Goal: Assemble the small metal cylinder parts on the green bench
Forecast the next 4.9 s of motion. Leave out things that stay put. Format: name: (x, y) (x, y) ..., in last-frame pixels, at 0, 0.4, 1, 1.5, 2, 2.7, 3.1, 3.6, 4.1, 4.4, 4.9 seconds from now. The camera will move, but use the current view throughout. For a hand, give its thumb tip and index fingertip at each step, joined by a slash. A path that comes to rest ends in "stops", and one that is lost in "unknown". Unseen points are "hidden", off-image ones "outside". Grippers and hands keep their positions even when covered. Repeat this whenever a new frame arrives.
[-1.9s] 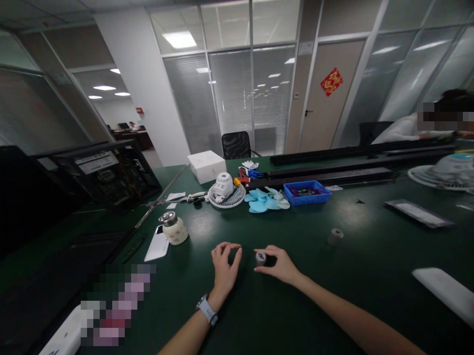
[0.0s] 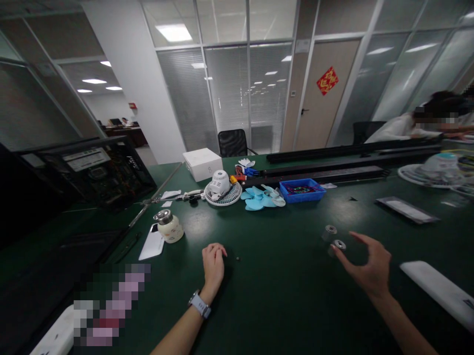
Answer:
small grey metal cylinder: (329, 234) (329, 234) (329, 234) (329, 234) (329, 233) (258, 249) (253, 254) (252, 253) (253, 252) (301, 225) (325, 228)
tiny dark metal screw: (238, 258) (238, 258) (337, 241) (338, 240) hidden hidden hidden hidden hidden hidden hidden
left hand: (218, 249)/(225, 257) (218, 250)/(223, 258) (219, 249)/(224, 258) (219, 249)/(223, 258) (220, 249)/(223, 259) (237, 251)/(240, 248) (253, 250)/(254, 246) (237, 248)/(237, 244) (226, 244)/(227, 239) (225, 244)/(228, 243) (225, 244)/(227, 244)
right hand: (331, 248)/(344, 233) (237, 263)/(236, 253) (342, 244)/(342, 241) (341, 244)/(340, 240) (330, 231)/(335, 225) (253, 257)/(251, 245) (252, 262)/(249, 247) (250, 263)/(249, 249) (251, 260)/(250, 246) (297, 228)/(298, 219) (323, 229)/(325, 221)

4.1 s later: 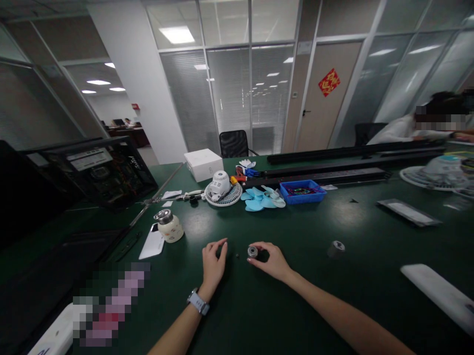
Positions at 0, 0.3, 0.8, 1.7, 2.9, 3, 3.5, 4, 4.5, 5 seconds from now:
small grey metal cylinder: (336, 249) (336, 249) (336, 249) hidden (337, 250) (337, 249) (258, 262) (256, 265) (259, 260) (279, 249)
small grey metal cylinder: (253, 253) (301, 227) (326, 230) hidden (327, 232) stops
tiny dark metal screw: hidden hidden hidden hidden hidden hidden (259, 260) (256, 262) (251, 261) (247, 260)
tiny dark metal screw: (237, 255) (237, 255) (237, 255) (298, 221) hidden hidden hidden hidden hidden hidden
left hand: (227, 245)/(227, 240) (225, 245)/(228, 244) (226, 245)/(228, 244) (225, 244)/(225, 244) (225, 245)/(225, 244) (225, 245)/(225, 244) (248, 260)/(250, 249) (254, 261)/(257, 258) (240, 256)/(240, 247) (222, 251)/(225, 260)
right hand: (251, 261)/(250, 248) (297, 230)/(299, 221) (324, 231)/(327, 223) (299, 224)/(297, 221) (338, 260)/(326, 244) (335, 259)/(326, 246) (251, 273)/(251, 262) (250, 275)/(254, 271) (254, 277)/(254, 250) (276, 255)/(274, 241)

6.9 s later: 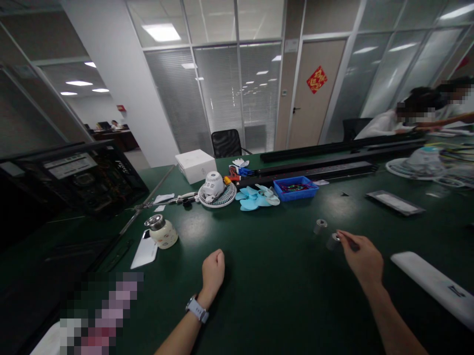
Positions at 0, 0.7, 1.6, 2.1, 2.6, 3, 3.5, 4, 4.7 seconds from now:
small grey metal cylinder: (320, 227) (320, 227) (253, 254) (253, 256) (252, 257) (252, 257) (276, 232) (327, 229) (327, 230)
tiny dark metal screw: hidden hidden hidden (253, 251) (245, 245) (241, 251) (237, 260) (237, 260) (244, 250)
left hand: (220, 254)/(220, 264) (221, 253)/(221, 265) (222, 253)/(223, 265) (250, 254)/(249, 247) (241, 248)/(242, 246) (231, 252)/(231, 242) (219, 255)/(222, 260) stops
right hand: (340, 234)/(339, 231) (325, 228)/(336, 218) (251, 266)/(246, 248) (262, 277)/(259, 247) (262, 275)/(258, 249) (262, 274)/(259, 248) (274, 238)/(274, 227) (324, 230)/(328, 225) (246, 251)/(246, 249)

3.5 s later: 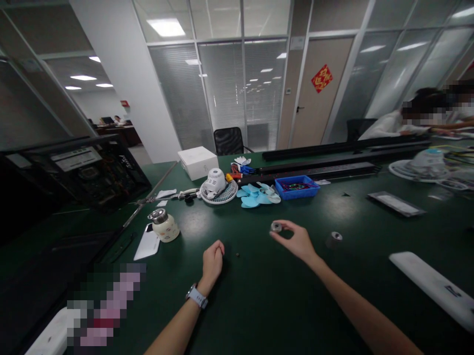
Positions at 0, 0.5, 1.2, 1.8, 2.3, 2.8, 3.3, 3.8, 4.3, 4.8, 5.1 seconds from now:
small grey metal cylinder: (334, 241) (334, 241) (334, 241) (334, 241) (334, 241) (323, 234) (252, 258) (251, 260) (262, 251) (341, 247) (337, 246)
small grey metal cylinder: (276, 229) (326, 228) stops
tiny dark metal screw: hidden hidden hidden hidden hidden hidden (253, 256) (241, 245) (238, 257) stops
tiny dark metal screw: (237, 254) (237, 254) (244, 245) (328, 222) hidden hidden hidden hidden hidden hidden hidden
left hand: (219, 249)/(222, 254) (220, 250)/(224, 255) (220, 250)/(224, 254) (220, 250)/(224, 255) (220, 251)/(224, 255) (220, 251)/(224, 255) (242, 254)/(246, 249) (238, 248)/(240, 244) (228, 246)/(232, 241) (222, 247)/(226, 260) (221, 246)/(224, 257)
right hand: (274, 234)/(274, 223) (323, 228)/(327, 224) (246, 245)/(245, 245) (330, 222)/(331, 223) (336, 223)/(337, 221) (313, 239)/(313, 229) (247, 269)/(247, 255) (247, 274)/(247, 251) (260, 258)/(258, 245) (338, 252)/(334, 241) (328, 243)/(332, 227)

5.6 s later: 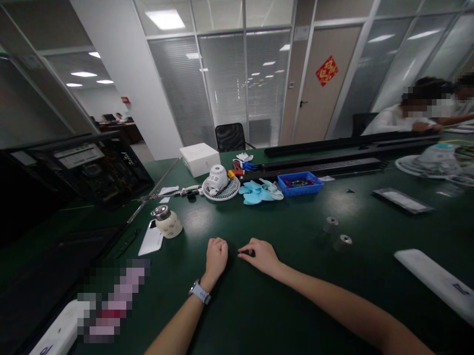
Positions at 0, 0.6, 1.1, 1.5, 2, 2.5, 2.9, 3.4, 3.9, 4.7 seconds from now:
small grey metal cylinder: (330, 225) (330, 225) (330, 225) (330, 225) (333, 221) (256, 248) (254, 251) (253, 250) (254, 251) hidden
tiny dark metal screw: (238, 253) (348, 233) (343, 236) hidden hidden hidden hidden hidden hidden hidden
tiny dark metal screw: hidden hidden hidden hidden hidden hidden hidden (244, 238) (236, 250) (236, 250)
left hand: (224, 243)/(227, 255) (225, 242)/(228, 255) (225, 243)/(228, 254) (226, 243)/(228, 254) (225, 243)/(228, 255) (236, 244)/(241, 243) (253, 250)/(255, 244) (242, 241)/(243, 238) (222, 236)/(222, 230) (222, 238)/(226, 237)
right hand: (240, 257)/(238, 251) (353, 235)/(351, 233) (347, 239)/(346, 236) (334, 225)/(346, 216) (328, 222)/(333, 218) (254, 255)/(250, 241) (251, 261)/(251, 242) (251, 262)/(251, 247) (250, 263)/(250, 240) unknown

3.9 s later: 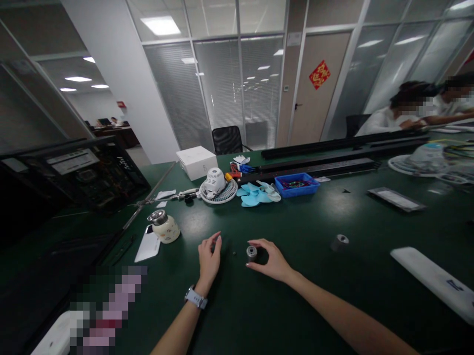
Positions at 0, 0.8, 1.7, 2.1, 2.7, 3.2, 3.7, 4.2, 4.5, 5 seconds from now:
small grey metal cylinder: (340, 244) (340, 244) (340, 244) (340, 244) (340, 244) (340, 244) (338, 242) (252, 252) stops
small grey metal cylinder: (252, 253) hidden hidden (328, 226) stops
tiny dark metal screw: hidden hidden hidden hidden hidden hidden hidden (253, 249) (250, 251) (237, 244)
tiny dark metal screw: (234, 252) (234, 252) (309, 216) (318, 218) (330, 220) (330, 219) hidden hidden hidden hidden
left hand: (220, 239)/(219, 233) (219, 242)/(224, 240) (220, 241)/(224, 240) (220, 241)/(225, 240) (221, 241)/(225, 240) (221, 242)/(225, 241) (221, 242)/(226, 241) (233, 245)/(236, 240) (249, 255)/(250, 248) (235, 246)/(235, 242)

